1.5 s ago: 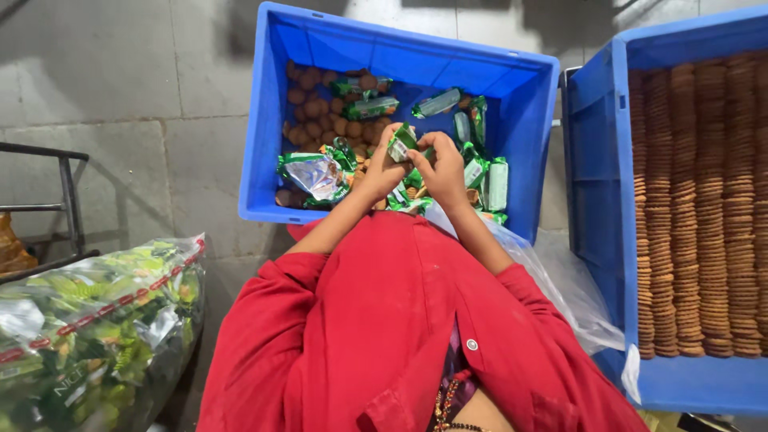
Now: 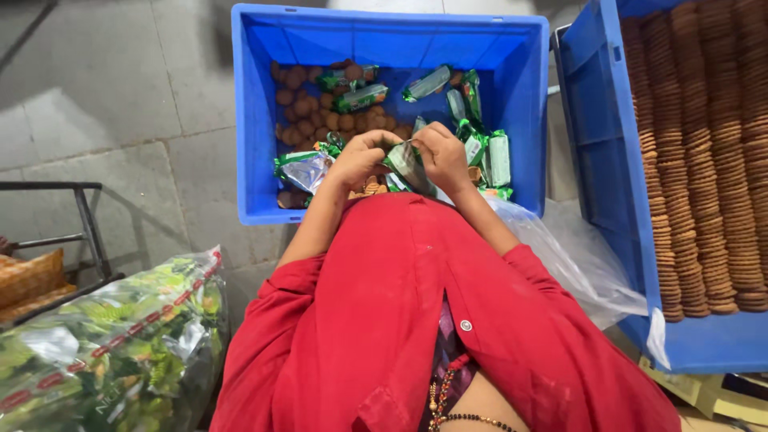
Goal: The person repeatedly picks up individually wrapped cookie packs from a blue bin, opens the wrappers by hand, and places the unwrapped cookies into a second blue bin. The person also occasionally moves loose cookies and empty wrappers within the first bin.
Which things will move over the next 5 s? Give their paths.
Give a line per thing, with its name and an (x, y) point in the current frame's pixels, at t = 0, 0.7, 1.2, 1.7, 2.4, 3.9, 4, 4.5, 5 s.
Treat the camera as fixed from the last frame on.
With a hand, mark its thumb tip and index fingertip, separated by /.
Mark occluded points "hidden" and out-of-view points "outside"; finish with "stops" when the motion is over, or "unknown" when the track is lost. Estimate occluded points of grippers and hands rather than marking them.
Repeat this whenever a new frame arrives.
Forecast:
green and silver cookie wrapper: (408, 162) (404, 154) (412, 129) (421, 129) (409, 131) (397, 138) stops
stack of round brown cookies: hidden hidden hidden (424, 131) hidden (388, 137) (391, 140) (402, 151) (395, 154)
left hand: (384, 159)/(400, 148) (398, 146)/(398, 141) (407, 141)/(404, 148) (405, 140)/(409, 136) (403, 142)/(403, 139) (364, 124)/(377, 113) (367, 123)/(378, 113) (387, 133)/(398, 128) (381, 134)/(388, 129)
right hand: (417, 145)/(415, 143) (410, 143)/(407, 139) (425, 130)/(424, 129) (435, 115)/(429, 115) (408, 137)/(411, 137) (419, 133)/(433, 113) (409, 152)/(423, 114) (404, 188)/(415, 116) (390, 192)/(412, 128)

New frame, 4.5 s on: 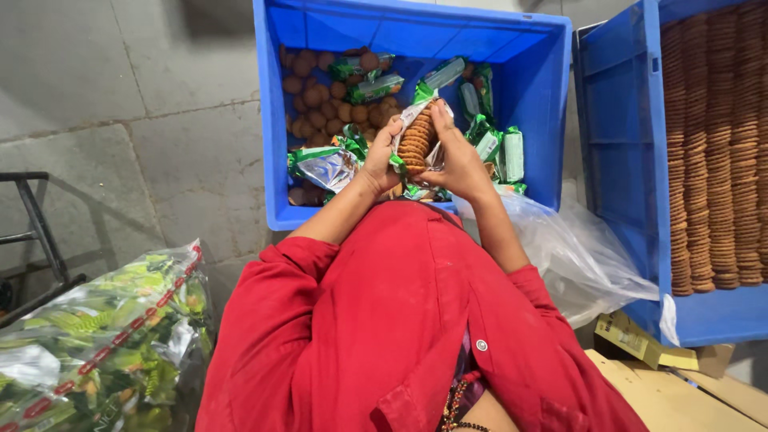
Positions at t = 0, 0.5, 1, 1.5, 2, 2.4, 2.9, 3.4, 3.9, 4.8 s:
green and silver cookie wrapper: (415, 130) (410, 132) (412, 149) (375, 146) (375, 146) (375, 146) (375, 146) (375, 146) (375, 146) (370, 172)
stack of round brown cookies: (416, 142) (410, 145) (449, 158) (445, 156) (492, 149) (705, 218) (621, 219) (608, 222) hidden hidden
torn green and silver wrapper: (325, 167) (325, 167) (325, 167) (325, 167) (325, 167) (325, 167) (325, 167) (325, 167) (304, 167) (315, 161)
left hand: (401, 121)/(412, 116) (394, 122)/(402, 117) (404, 128)/(407, 123) (446, 133)/(452, 121) (468, 111)/(490, 117) (371, 146)/(365, 141) (342, 169)/(337, 161) (344, 175)/(336, 173) (324, 170)/(292, 143) (330, 177)/(325, 167)
right hand: (418, 180)/(436, 107) (404, 183)/(433, 119) (442, 190)/(463, 128) (435, 184)/(461, 119) (488, 182)/(533, 113) (677, 249)/(723, 189) (622, 251)/(621, 189) (605, 244)/(621, 194) (687, 160)/(689, 138) (375, 181)/(368, 171)

